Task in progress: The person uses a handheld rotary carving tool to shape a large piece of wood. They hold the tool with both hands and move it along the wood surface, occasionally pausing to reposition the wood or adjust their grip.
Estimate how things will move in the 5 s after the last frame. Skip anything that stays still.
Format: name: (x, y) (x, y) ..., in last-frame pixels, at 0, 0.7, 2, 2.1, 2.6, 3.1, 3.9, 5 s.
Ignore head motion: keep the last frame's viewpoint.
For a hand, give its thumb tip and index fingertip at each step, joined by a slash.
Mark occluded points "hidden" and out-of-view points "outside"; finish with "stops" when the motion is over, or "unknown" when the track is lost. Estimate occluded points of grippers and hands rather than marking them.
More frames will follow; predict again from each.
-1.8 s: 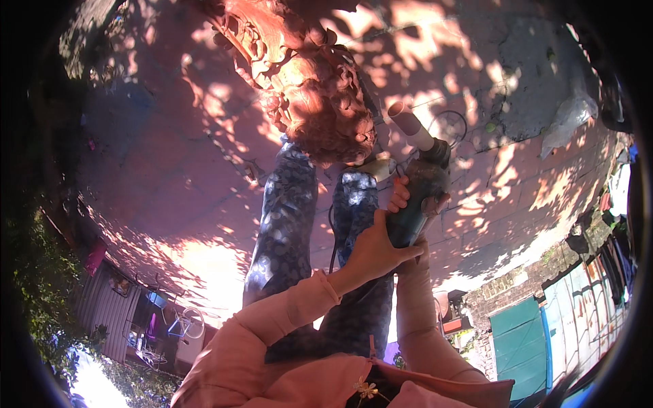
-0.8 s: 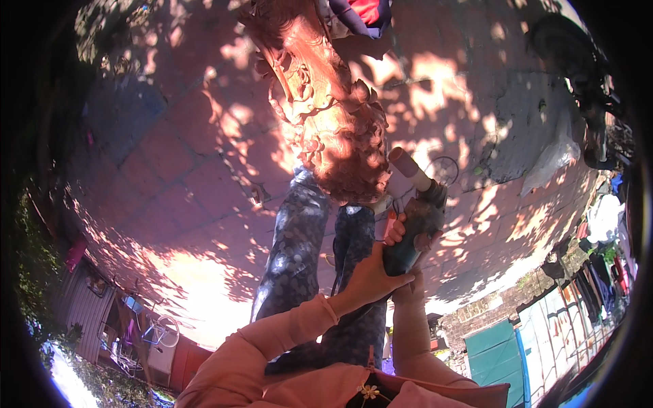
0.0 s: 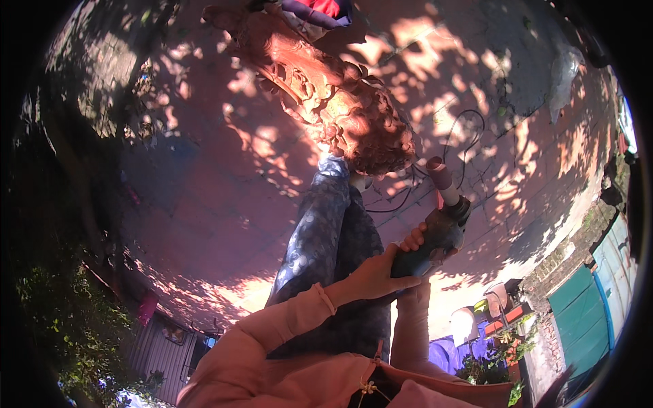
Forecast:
teal angle grinder with sanding drum: (440, 231) (306, 273) (242, 146) (246, 142) (231, 106) (273, 117) (278, 126) (272, 114)
left hand: (418, 284)/(400, 254) (253, 299)/(267, 255) (188, 157)/(212, 125) (196, 151)/(221, 122) (184, 125)/(211, 105) (227, 124)/(245, 114) (234, 131)/(248, 123) (233, 131)/(245, 122)
right hand: (461, 255)/(425, 230) (314, 302)/(302, 256) (251, 166)/(246, 127) (258, 161)/(254, 126) (242, 113)/(239, 95) (286, 131)/(275, 105) (293, 136)/(281, 114) (290, 122)/(272, 104)

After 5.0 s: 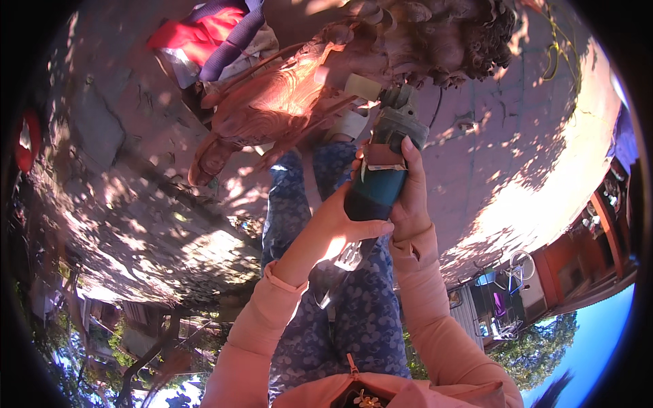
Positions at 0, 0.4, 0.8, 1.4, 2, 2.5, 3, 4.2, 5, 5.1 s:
teal angle grinder with sanding drum: (387, 153) (372, 183) (312, 201) (310, 210) (421, 221) (507, 236) (312, 295) (237, 244) (234, 226) (239, 231)
left hand: (391, 229)/(374, 184) (369, 263)/(350, 214) (314, 281)/(296, 233) (307, 285)/(293, 232) (426, 313)/(390, 250) (502, 313)/(466, 249) (339, 351)/(317, 296) (241, 296)/(240, 260) (241, 286)/(249, 247) (244, 288)/(248, 250)
right hand: (411, 138)/(369, 142) (400, 173)/(353, 168) (342, 192)/(298, 190) (347, 204)/(297, 189) (482, 225)/(393, 197) (558, 237)/(482, 213) (330, 306)/(300, 280) (240, 238)/(231, 231) (229, 219)/(233, 212) (238, 224)/(234, 217)

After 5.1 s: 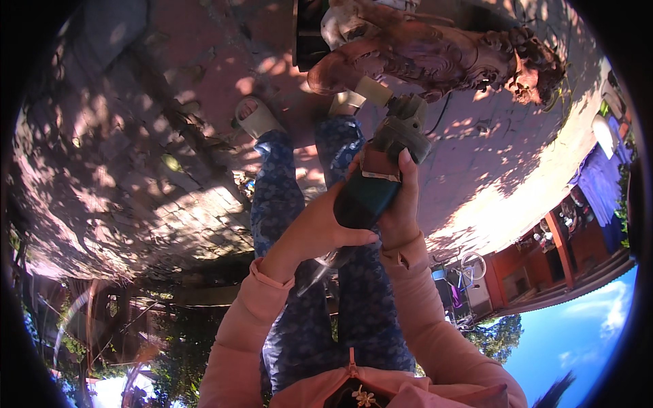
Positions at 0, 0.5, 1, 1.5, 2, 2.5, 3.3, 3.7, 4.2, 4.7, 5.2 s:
teal angle grinder with sanding drum: (382, 162) (386, 155) (371, 170) (383, 160) (404, 123) (399, 153) (401, 126) (399, 140) (396, 163) (398, 147) (408, 125)
left hand: (372, 240)/(362, 193) (377, 233)/(367, 187) (370, 242)/(348, 197) (380, 231)/(358, 190) (403, 208)/(391, 171) (401, 234)/(390, 188) (405, 217)/(404, 172) (400, 227)/(398, 180) (393, 236)/(380, 190) (397, 224)/(385, 179) (402, 205)/(383, 165)
right hand: (410, 148)/(368, 145) (413, 142)/(370, 141) (400, 157)/(354, 154) (409, 149)/(365, 145) (435, 106)/(396, 108) (424, 130)/(390, 137) (415, 109)/(398, 112) (415, 120)/(396, 121) (424, 145)/(383, 145) (424, 129)/(390, 130) (434, 114)/(391, 115)

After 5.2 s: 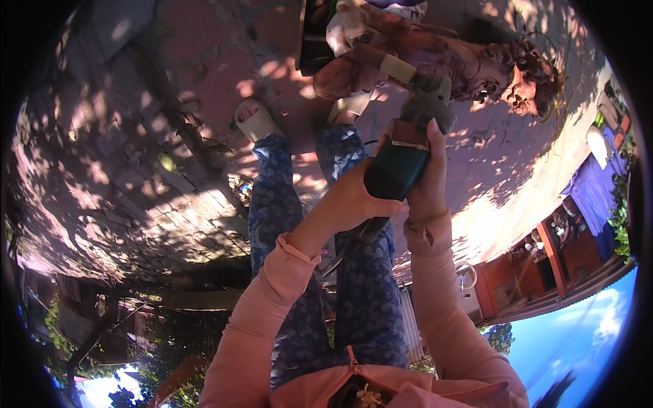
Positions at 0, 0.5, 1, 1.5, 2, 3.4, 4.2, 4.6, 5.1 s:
teal angle grinder with sanding drum: (410, 134) (402, 155) (397, 144) (399, 138) (401, 155) (377, 178) (386, 174) (401, 150) (377, 177)
left hand: (402, 212)/(383, 173) (396, 229)/(380, 187) (384, 220)/(378, 174) (388, 217)/(379, 176) (401, 233)/(391, 190) (368, 250)/(349, 207) (379, 244)/(359, 202) (394, 223)/(374, 181) (369, 250)/(351, 208)
right hand: (437, 124)/(394, 124) (429, 141)/(389, 138) (430, 131)/(389, 127) (426, 126)/(390, 120) (427, 134)/(397, 134) (409, 166)/(364, 160) (417, 162)/(370, 159) (430, 136)/(385, 136) (407, 164)/(360, 162)

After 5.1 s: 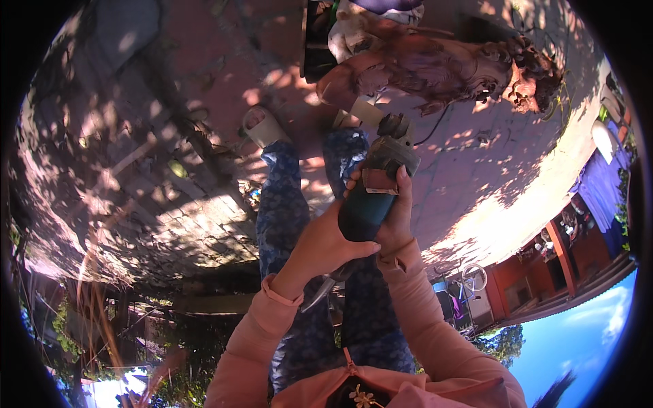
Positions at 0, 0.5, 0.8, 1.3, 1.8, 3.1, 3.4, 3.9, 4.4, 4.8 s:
teal angle grinder with sanding drum: (380, 177) (387, 173) (390, 168) (400, 155) (379, 187) (389, 182) (381, 178) (390, 156) (378, 161) (371, 177)
left hand: (374, 248)/(356, 208) (379, 246)/(364, 202) (381, 240)/(368, 199) (390, 228)/(377, 186) (375, 251)/(357, 208) (384, 251)/(366, 206) (375, 245)/(359, 197) (377, 230)/(363, 185) (364, 236)/(360, 190) (353, 246)/(352, 199)
right hand: (408, 164)/(363, 163) (418, 158)/(373, 157) (420, 155)/(376, 153) (428, 141)/(386, 140) (408, 172)/(364, 168) (414, 169)/(374, 168) (411, 162)/(368, 159) (416, 144)/(373, 143) (407, 147)/(368, 146) (405, 161)/(364, 156)

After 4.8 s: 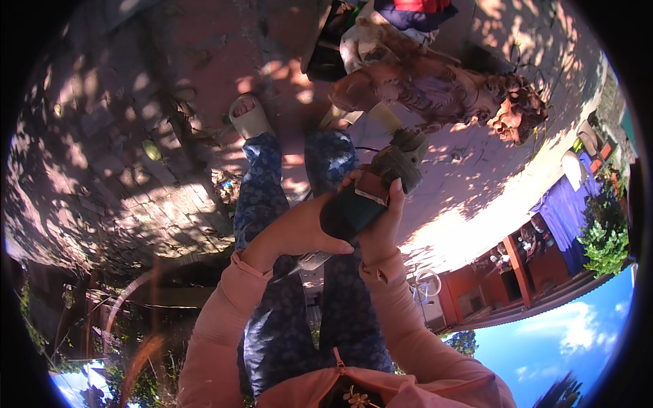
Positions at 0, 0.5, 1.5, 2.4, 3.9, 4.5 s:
teal angle grinder with sanding drum: (371, 187) (359, 190) (322, 176) (344, 169) (369, 161) (362, 161)
left hand: (349, 251)/(346, 204) (337, 256)/(338, 207) (269, 230)/(284, 190) (305, 232)/(319, 186) (340, 221)/(336, 174) (350, 230)/(345, 184)
right hand: (407, 176)/(366, 165) (395, 179)/(357, 166) (349, 181)/(320, 151) (372, 167)/(340, 149) (385, 156)/(363, 143) (362, 161)/(358, 144)

